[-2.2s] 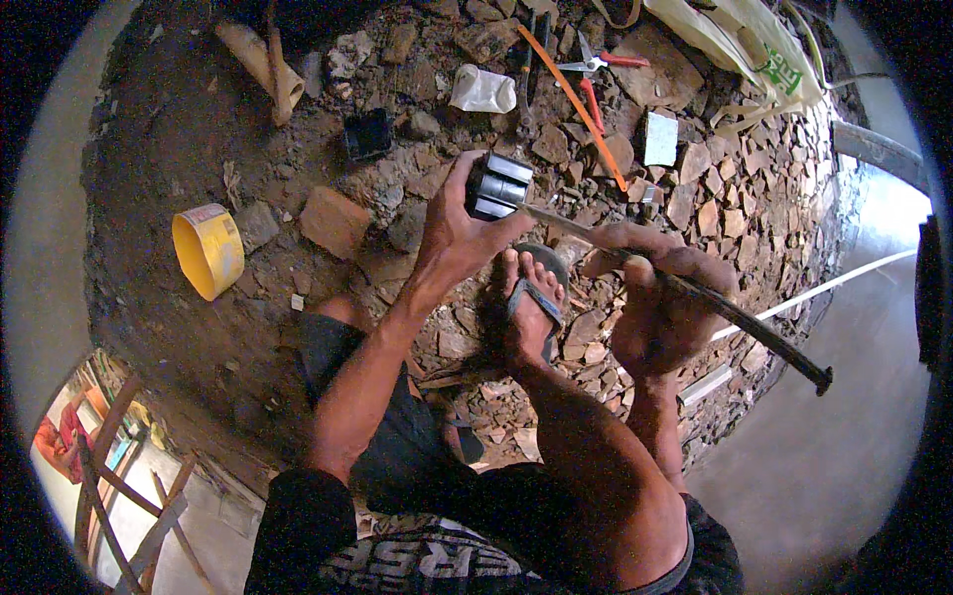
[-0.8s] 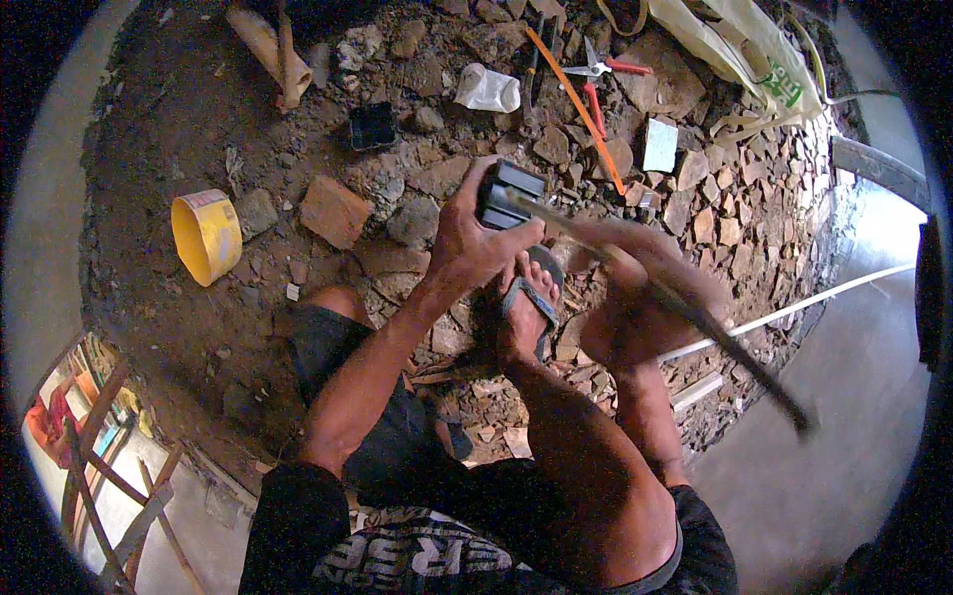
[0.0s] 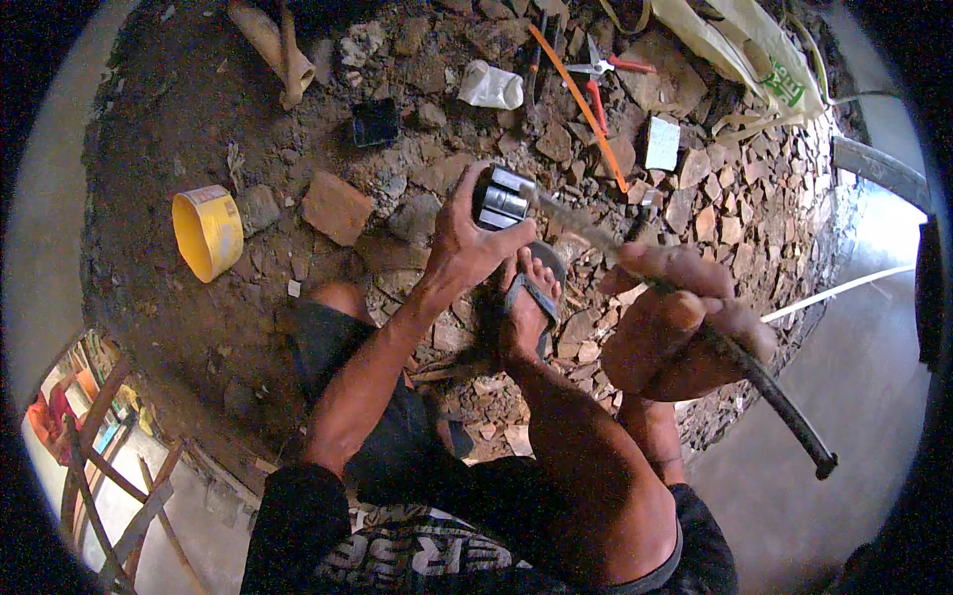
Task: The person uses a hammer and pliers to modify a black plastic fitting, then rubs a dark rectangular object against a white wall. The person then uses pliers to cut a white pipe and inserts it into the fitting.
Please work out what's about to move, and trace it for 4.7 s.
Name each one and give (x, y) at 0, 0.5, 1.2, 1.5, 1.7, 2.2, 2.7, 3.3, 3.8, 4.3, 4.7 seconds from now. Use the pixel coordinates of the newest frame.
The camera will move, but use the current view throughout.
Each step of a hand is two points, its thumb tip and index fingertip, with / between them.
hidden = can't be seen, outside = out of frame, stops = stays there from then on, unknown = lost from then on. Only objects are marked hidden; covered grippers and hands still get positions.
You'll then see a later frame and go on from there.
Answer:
black plastic junction box: (505, 199) (502, 212) (516, 218) (518, 219) (503, 222) (506, 221) (507, 221) (506, 222) (513, 210) (505, 208) (513, 212)
long metal chisel: (685, 312) (683, 285) (675, 289) (658, 280) (694, 324) (673, 304) (683, 330) (689, 338) (680, 344) (685, 351) (652, 268)
left hand: (531, 227)/(509, 184) (526, 242)/(513, 200) (530, 254)/(518, 195) (531, 254)/(522, 203) (521, 252)/(510, 198) (526, 262)/(510, 204) (525, 256)/(510, 191) (528, 258)/(513, 202) (536, 245)/(517, 193) stops
right hand: (610, 258)/(630, 239) (616, 253)/(643, 238) (601, 263)/(639, 256) (590, 277)/(612, 245) (607, 278)/(644, 257) (606, 258)/(618, 260) (592, 269)/(618, 264) (629, 283)/(663, 288) (604, 280)/(646, 280) (611, 264)/(610, 257) (585, 247)/(600, 251)

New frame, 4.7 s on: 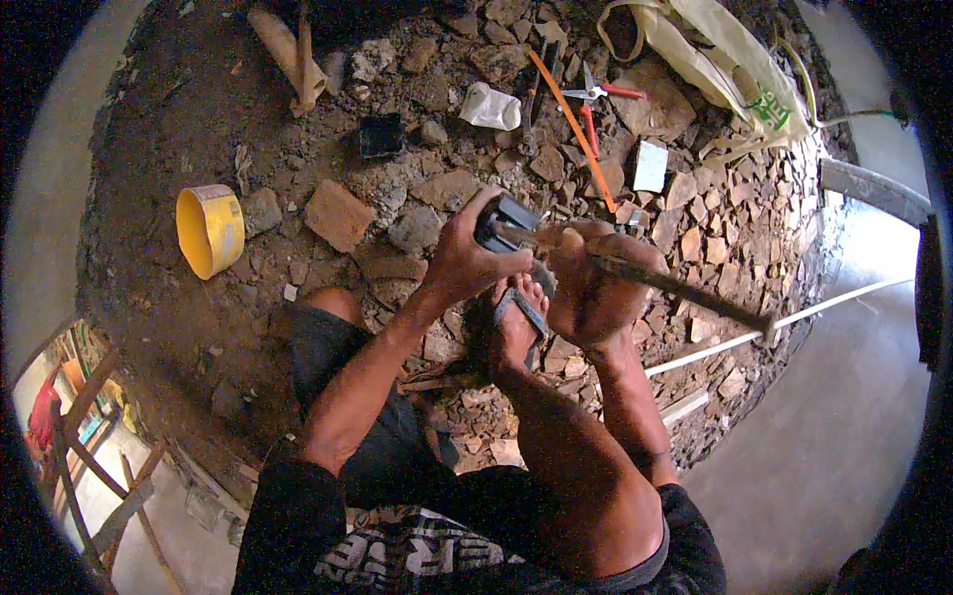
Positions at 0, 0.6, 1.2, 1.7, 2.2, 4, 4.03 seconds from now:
black plastic junction box: (506, 226) (499, 233) (495, 219) (501, 225) (518, 232) (477, 193) (477, 196)
long metal chisel: (633, 272) (656, 293) (668, 320) (674, 336) (634, 279) (579, 246) (579, 246)
left hand: (523, 254)/(508, 214) (525, 250)/(509, 207) (520, 255)/(506, 213) (522, 259)/(505, 203) (539, 271)/(523, 205) (482, 194)/(469, 174) (471, 190)/(469, 176)
right hand: (572, 252)/(586, 258) (579, 257)/(586, 245) (605, 269)/(629, 268) (592, 289)/(615, 274) (570, 259)/(577, 256) (591, 153)/(610, 126) (589, 139)/(611, 109)

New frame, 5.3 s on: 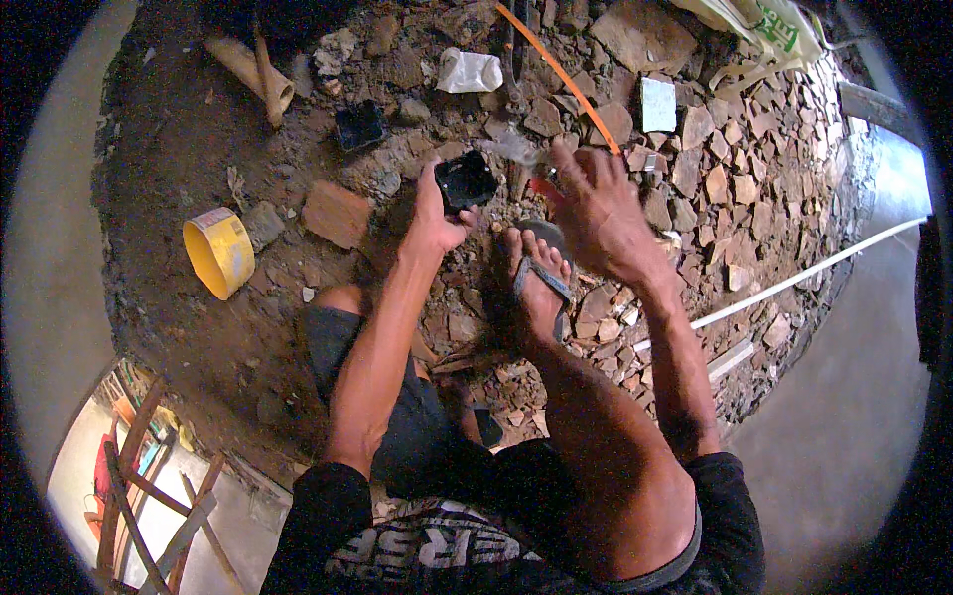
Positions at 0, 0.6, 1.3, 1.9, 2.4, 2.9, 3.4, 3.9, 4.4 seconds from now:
black plastic junction box: (466, 181) (468, 180) (465, 175) (479, 182) (482, 175) (477, 171) (471, 162) (464, 160) (462, 160)
red-handled snips: (539, 167) (489, 191) (469, 186) (474, 189) (486, 196) (488, 184) (481, 179) hidden hidden
right hand: (562, 193)/(564, 147) (499, 219)/(495, 198) (486, 216)/(481, 201) (498, 202)/(499, 193) (508, 224)/(499, 205) (507, 220)/(497, 199) (494, 211)/(488, 190) (493, 207)/(497, 195) (490, 213)/(489, 196)

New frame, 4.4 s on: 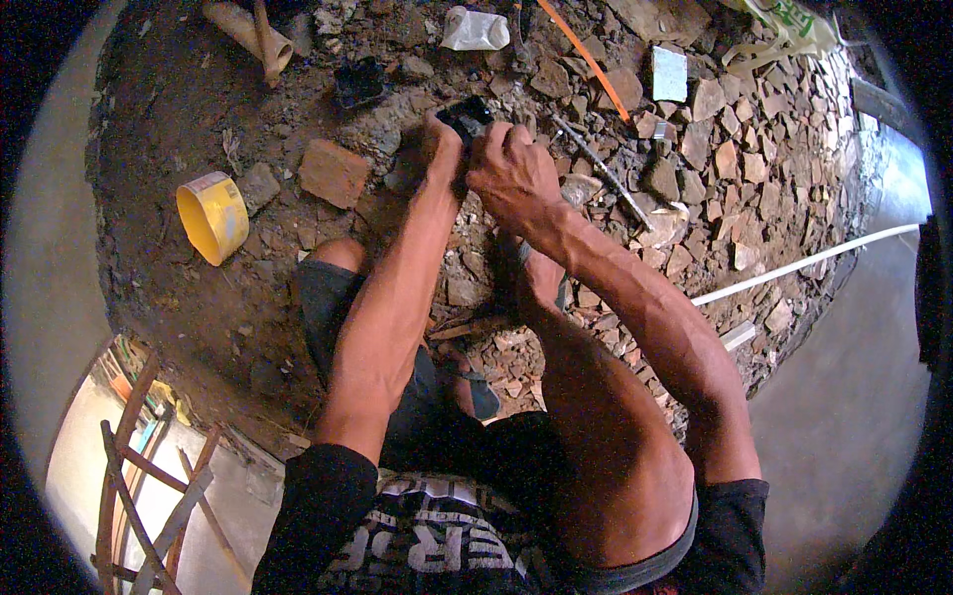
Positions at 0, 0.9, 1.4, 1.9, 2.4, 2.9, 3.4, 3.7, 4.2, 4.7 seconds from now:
black plastic junction box: (465, 120) (457, 126) (485, 152) (503, 181) (417, 183) (422, 197) (405, 221) (398, 227) (401, 227) (395, 212)
red-handled snips: hidden (480, 124) (648, 65) (636, 71) stops
long white pipe: (797, 265) (797, 265) (797, 265) (797, 265) (809, 266) (794, 254) (693, 171) (672, 167) (668, 170) (668, 148)
left hand: (434, 109)/(471, 115) (419, 107)/(455, 110) (449, 132)/(478, 129) (491, 175)/(503, 154) (404, 139)/(420, 144) (423, 133)/(428, 162) (424, 155)/(400, 192) (415, 161)/(391, 203) (413, 156)/(394, 197) (415, 154)/(401, 184)
right hand: (493, 172)/(492, 156) (500, 158)/(489, 148) (636, 91)/(644, 71) (601, 142)/(609, 116) (661, 303)/(655, 288) (666, 296)/(656, 271) (535, 221)/(490, 190) (507, 223)/(466, 189) (498, 225)/(459, 194) (498, 203)/(465, 175)

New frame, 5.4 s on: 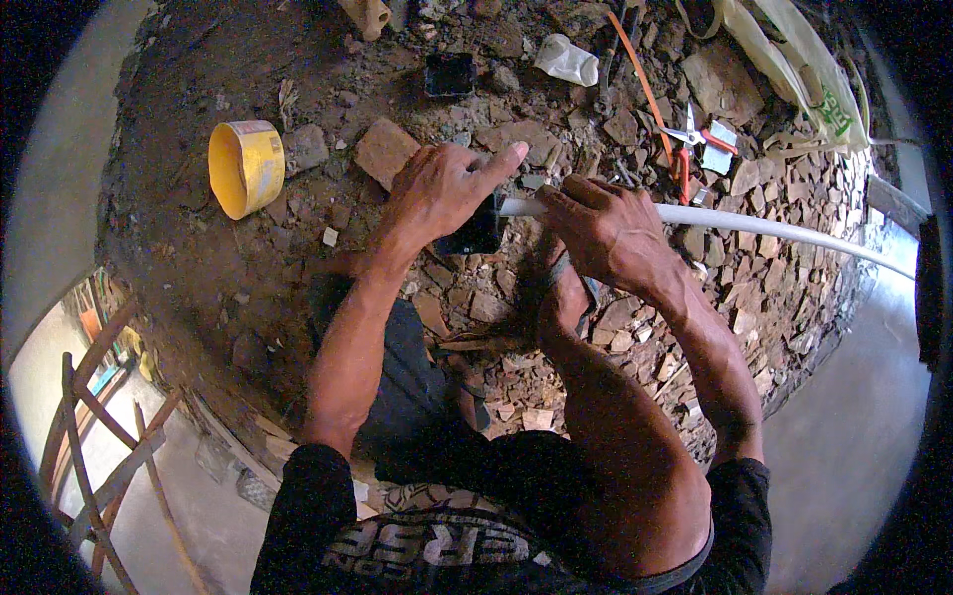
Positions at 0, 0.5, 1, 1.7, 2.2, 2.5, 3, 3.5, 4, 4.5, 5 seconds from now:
black plastic junction box: (474, 223) (494, 219) (481, 163) (467, 148) (480, 136) (503, 132) stops
long white pipe: (737, 222) (746, 227) (746, 195) (745, 186) (756, 176) (765, 181) (758, 176) (764, 181) (751, 178) (760, 177) (765, 180)
left hand: (521, 152)/(466, 191) (529, 150)/(485, 179) (529, 197)/(489, 153) (505, 180)/(488, 153) (513, 159)/(498, 138) (524, 155)/(512, 134) (537, 151)/(518, 127) (534, 154)/(517, 127) (542, 157)/(521, 126) (541, 162)/(515, 126) (539, 151)/(521, 128)
right hand: (570, 227)/(548, 199) (563, 228)/(542, 200) (542, 179)/(532, 163) (535, 166)/(526, 151) (551, 150)/(536, 136) (572, 149)/(557, 133) (606, 157)/(599, 125) (592, 157)/(582, 129) (585, 169)/(575, 126) (585, 158)/(581, 119) (588, 155)/(586, 126)

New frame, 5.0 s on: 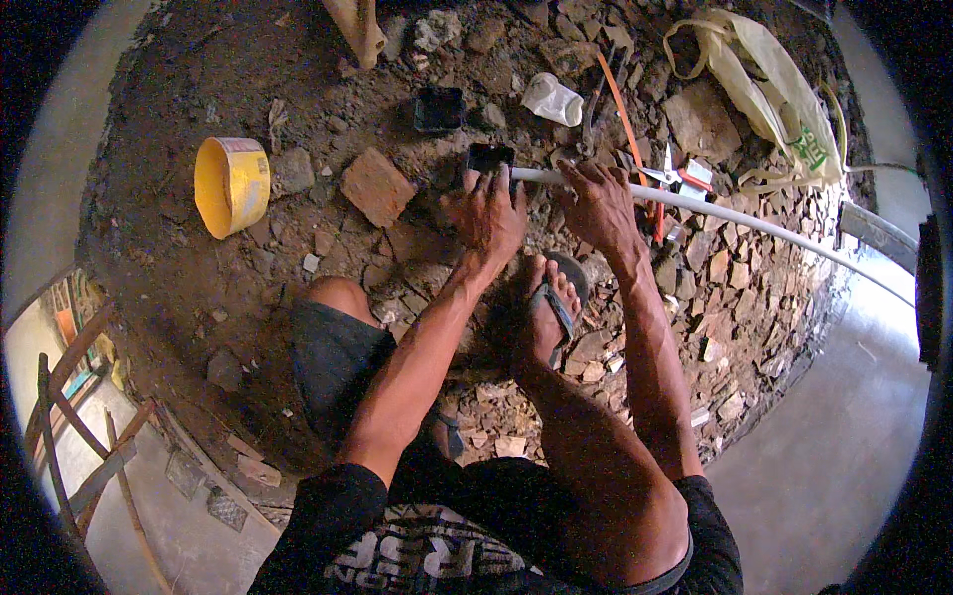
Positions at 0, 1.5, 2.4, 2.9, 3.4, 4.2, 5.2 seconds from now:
black plastic junction box: (490, 165) (405, 162) (384, 173) (376, 176) (371, 175) (364, 178) (366, 170)
long white pipe: (737, 217) (740, 223) (773, 256) (766, 240) (754, 246) (753, 234) (758, 240)
left hand: (519, 187)/(502, 164) (455, 190)/(431, 173) (442, 207)/(390, 173) (432, 206)/(384, 176) (434, 209)/(374, 174) (419, 210)/(377, 179) (422, 207)/(382, 181)
right hand: (566, 193)/(565, 164) (517, 178)/(524, 154) (510, 186)/(515, 153) (507, 188)/(508, 153) (509, 182)/(511, 156) (498, 181)/(507, 155) (505, 184)/(507, 144)

